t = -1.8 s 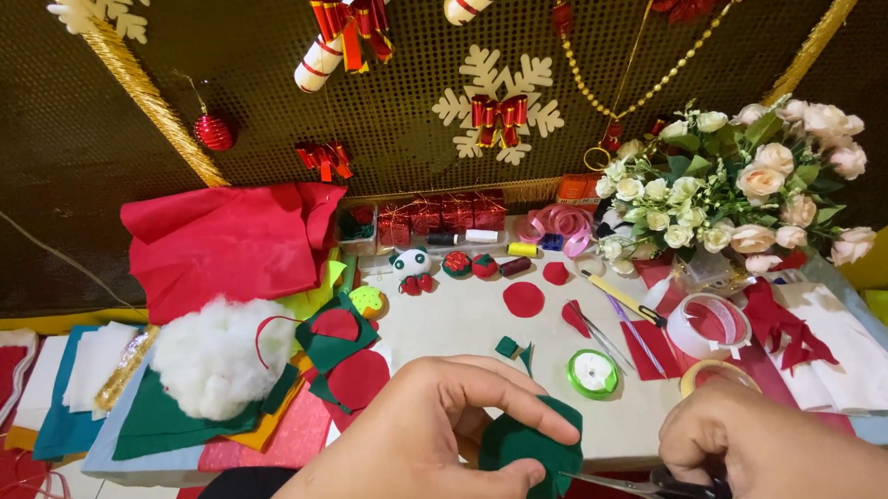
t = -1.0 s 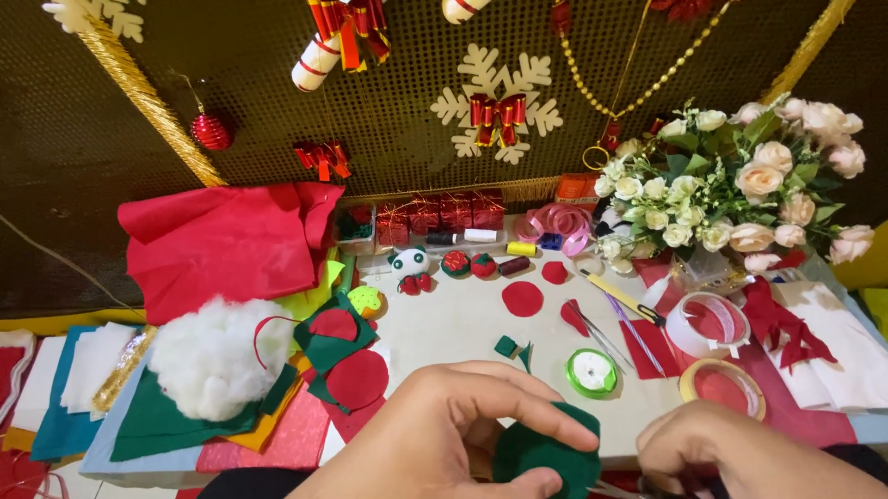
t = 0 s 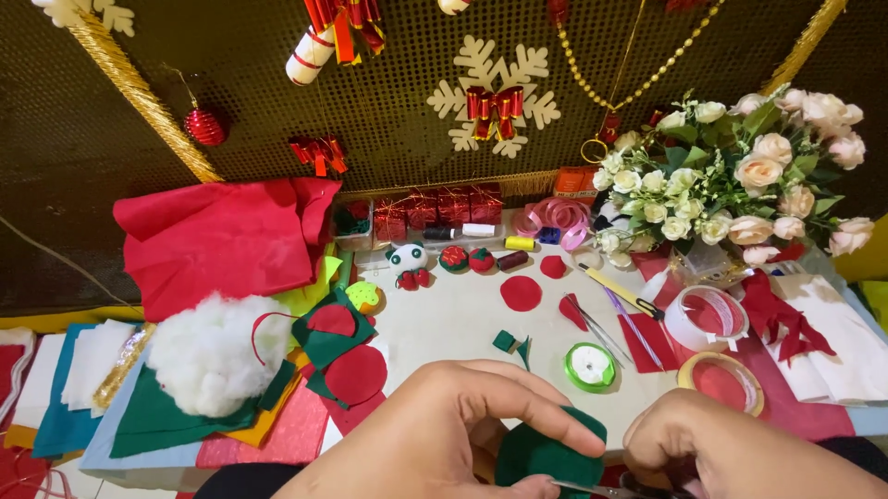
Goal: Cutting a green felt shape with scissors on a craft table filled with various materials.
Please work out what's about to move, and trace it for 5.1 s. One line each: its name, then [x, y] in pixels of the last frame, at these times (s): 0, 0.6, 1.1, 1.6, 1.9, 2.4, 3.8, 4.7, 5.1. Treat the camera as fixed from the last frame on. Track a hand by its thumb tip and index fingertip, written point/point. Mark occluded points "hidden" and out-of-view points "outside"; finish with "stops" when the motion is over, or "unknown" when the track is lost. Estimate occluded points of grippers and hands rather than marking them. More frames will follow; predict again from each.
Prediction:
black-handled scissors: [624, 491] [638, 470] [599, 476] [596, 482] [595, 476] [605, 478] [618, 481] [600, 466] [599, 458]
larger green felt piece: [551, 455] [535, 421] [545, 436] [552, 440] [555, 437] [557, 434] stops
left hand: [568, 484]/[601, 453] [553, 450]/[569, 403] [564, 465]/[579, 416] [572, 463]/[582, 415] [577, 466]/[583, 414] [586, 451]/[516, 320] [579, 429]/[518, 336] [567, 420]/[522, 371] [580, 429]/[544, 382]
right hand: outside/[650, 474] outside/[656, 483] [570, 491]/[623, 489] [568, 496]/[573, 492] [562, 495]/[567, 484] [583, 489]/[653, 490] [567, 494]/outside [543, 430]/[541, 463] [554, 435]/[538, 452]

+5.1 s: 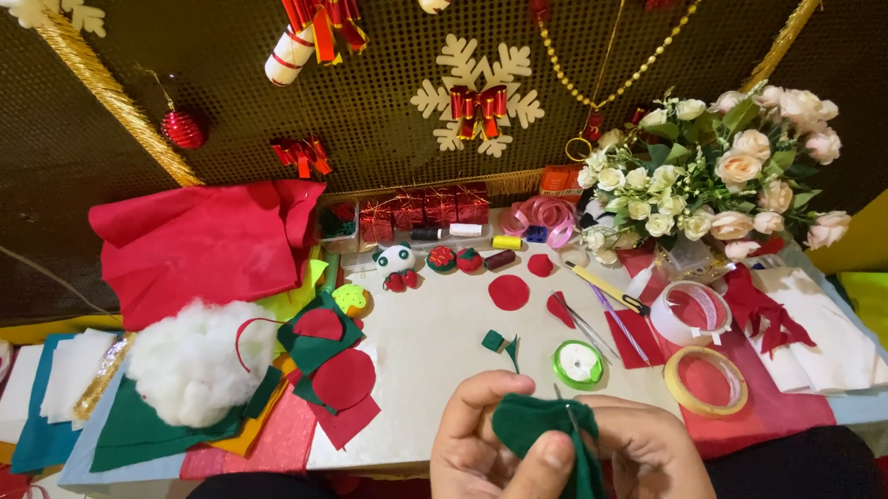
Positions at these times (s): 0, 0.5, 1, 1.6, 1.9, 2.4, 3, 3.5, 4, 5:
black-handled scissors: [586, 460] [588, 446] [584, 432] [657, 360] [650, 355] [682, 383] [711, 428] hidden hidden [581, 476]
larger green felt piece: [549, 437] [546, 427] [546, 412] [527, 420] [543, 443] [539, 451] [534, 440] [546, 419] [517, 428] [524, 426]
left hand: [566, 432]/[530, 385] [555, 412]/[541, 401] [551, 400]/[532, 398] [540, 403]/[527, 407] [546, 443]/[535, 428] [557, 453]/[548, 421] [540, 436]/[532, 416] [424, 432]/[467, 380] [519, 466]/[551, 427] [553, 454]/[558, 405]
right hand: [540, 439]/[525, 456] [568, 432]/[549, 441] [530, 447]/[509, 398] [570, 409]/[598, 339] [565, 416]/[577, 392] [582, 434]/[626, 370] [673, 388]/[572, 426] [604, 458]/[592, 420] [605, 472]/[639, 410] [550, 484]/[545, 486]

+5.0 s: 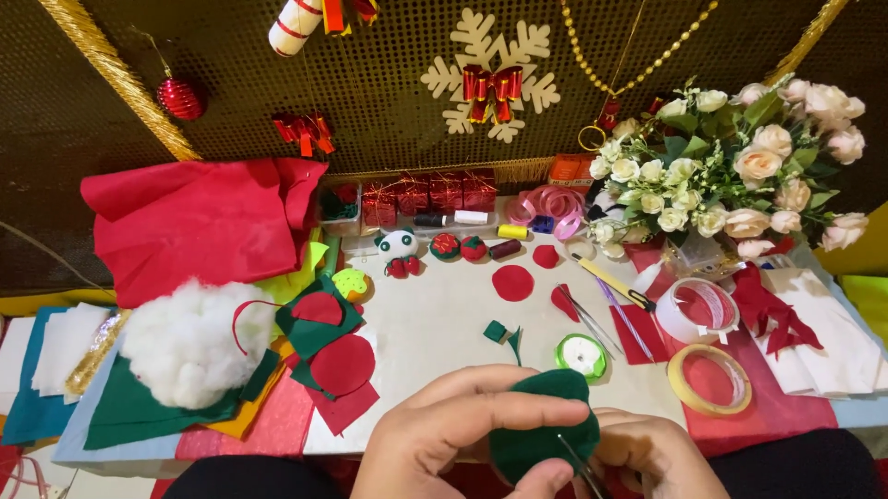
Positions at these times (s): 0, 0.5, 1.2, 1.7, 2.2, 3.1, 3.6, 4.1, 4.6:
black-handled scissors: [588, 474] [584, 468] [598, 471] [597, 451] [599, 451] [596, 443] [668, 360] [591, 309] [578, 327]
larger green felt piece: [544, 427] [540, 421] [552, 419] [548, 412] [548, 416] [545, 408] [524, 371] [474, 339] [475, 350]
small green felt mitten shape: hidden hidden hidden hidden hidden hidden [511, 359] [463, 321] [463, 336]
left hand: [575, 458]/[581, 407] [571, 453]/[575, 404] [578, 434]/[533, 320] [576, 418]/[527, 350] [575, 417]/[520, 347] [567, 416]/[526, 361] [536, 380]/[503, 330] [475, 333]/[479, 331] [480, 350]/[475, 352]
right hand: [555, 481]/[551, 482] [563, 474]/[611, 481] [568, 496]/[605, 477] [563, 463]/[616, 474] [569, 469]/[644, 459] [554, 472]/[639, 459] [582, 393]/[605, 342] [534, 326]/[566, 293] [509, 345]/[535, 317]

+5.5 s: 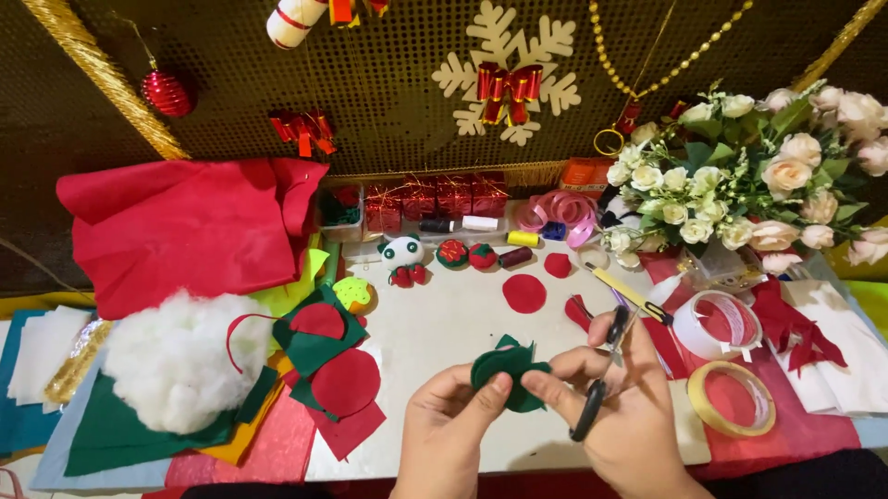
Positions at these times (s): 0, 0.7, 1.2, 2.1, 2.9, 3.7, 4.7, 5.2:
black-handled scissors: [608, 367] [651, 354] [678, 385] [555, 459] [537, 461] [545, 459] [576, 464] [578, 479]
larger green felt piece: [513, 378] [546, 385] [547, 399] [471, 425] [467, 432] [463, 429] [472, 414] [492, 451]
small green felt mitten shape: [495, 370] [417, 349] [410, 351] stops
left hand: [505, 376]/[508, 363] [440, 336]/[430, 308] [533, 433]/[473, 368] [508, 429]/[446, 369] [513, 427]/[444, 374] [512, 429]/[443, 368] [508, 419]/[462, 351] [526, 463]/[499, 362]
right hand: [537, 381]/[583, 340] [580, 373]/[619, 331] [579, 406]/[645, 361] outside/[537, 495] outside/[536, 498] outside outside/[584, 494] outside/[635, 483]

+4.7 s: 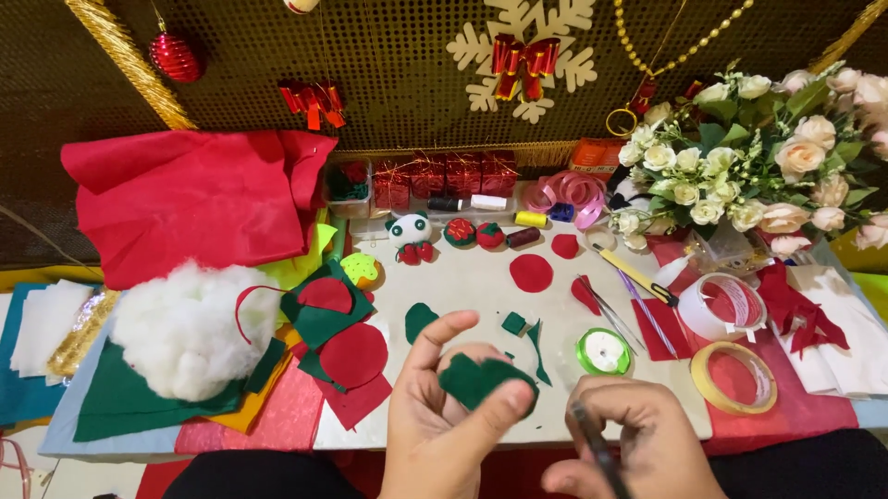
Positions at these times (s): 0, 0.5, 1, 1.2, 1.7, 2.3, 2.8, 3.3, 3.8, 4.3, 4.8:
black-handled scissors: [588, 432] [593, 444] [584, 448] [584, 448] [600, 452] [609, 455] [640, 438] [603, 368] [649, 362] [674, 363] [669, 377]
larger green felt piece: [487, 383] [509, 417] [509, 422] [508, 422] [510, 425] [513, 426] [512, 416] [498, 357] [534, 369] [558, 372] [542, 367]
left hand: [524, 386]/[476, 323] [544, 427]/[514, 332] [545, 435]/[519, 337] [547, 437]/[517, 340] [548, 439]/[516, 336] [553, 444]/[519, 338] [553, 430]/[518, 335] [515, 367]/[477, 311] [532, 374]/[471, 310] [568, 445]/[507, 364] [532, 375]/[482, 317]
right hand: [544, 479]/[595, 462] [563, 465]/[649, 449] outside/[644, 453] [621, 476]/[644, 455] [630, 446]/[670, 465] [655, 461]/[680, 464] [598, 462]/[714, 466] [560, 383]/[582, 368] [569, 374]/[614, 335] [589, 389]/[627, 331] [575, 406]/[626, 349]

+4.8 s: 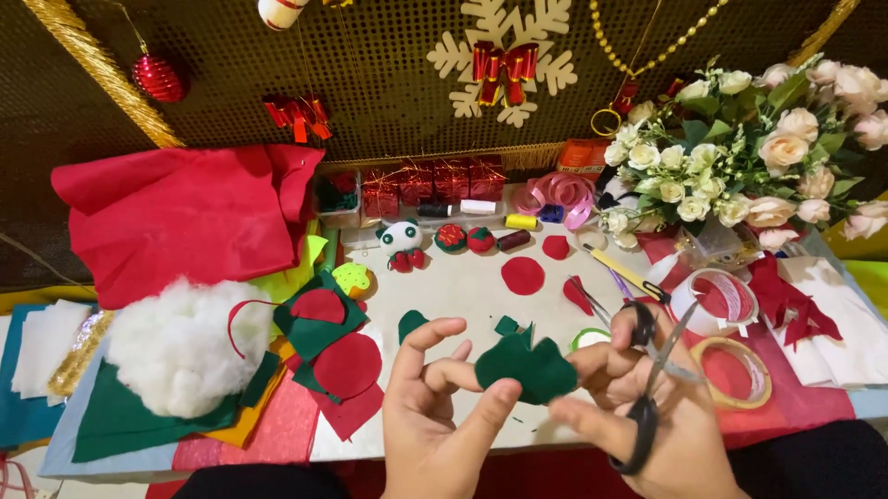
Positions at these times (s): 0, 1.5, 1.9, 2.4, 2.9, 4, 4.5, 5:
black-handled scissors: [652, 374] [555, 418] [547, 413] [558, 417] [583, 416] [618, 425] [560, 419] [558, 419]
larger green felt piece: [526, 369] [482, 404] [481, 408] [477, 409] [483, 414] [513, 409] [500, 396] [504, 405]
left hand: [515, 378]/[465, 322] [519, 396]/[509, 389] [518, 402]/[510, 392] [518, 405]/[509, 394] [525, 411]/[515, 405] [531, 401]/[506, 379] [516, 391]/[482, 361] [523, 400]/[495, 365]
right hand: [561, 406]/[609, 348] [503, 462]/[575, 444] [504, 453]/[577, 440] [533, 460]/[610, 438] [549, 458]/[645, 430] [553, 462]/[605, 442] [539, 452]/[571, 454] [542, 449]/[597, 442]

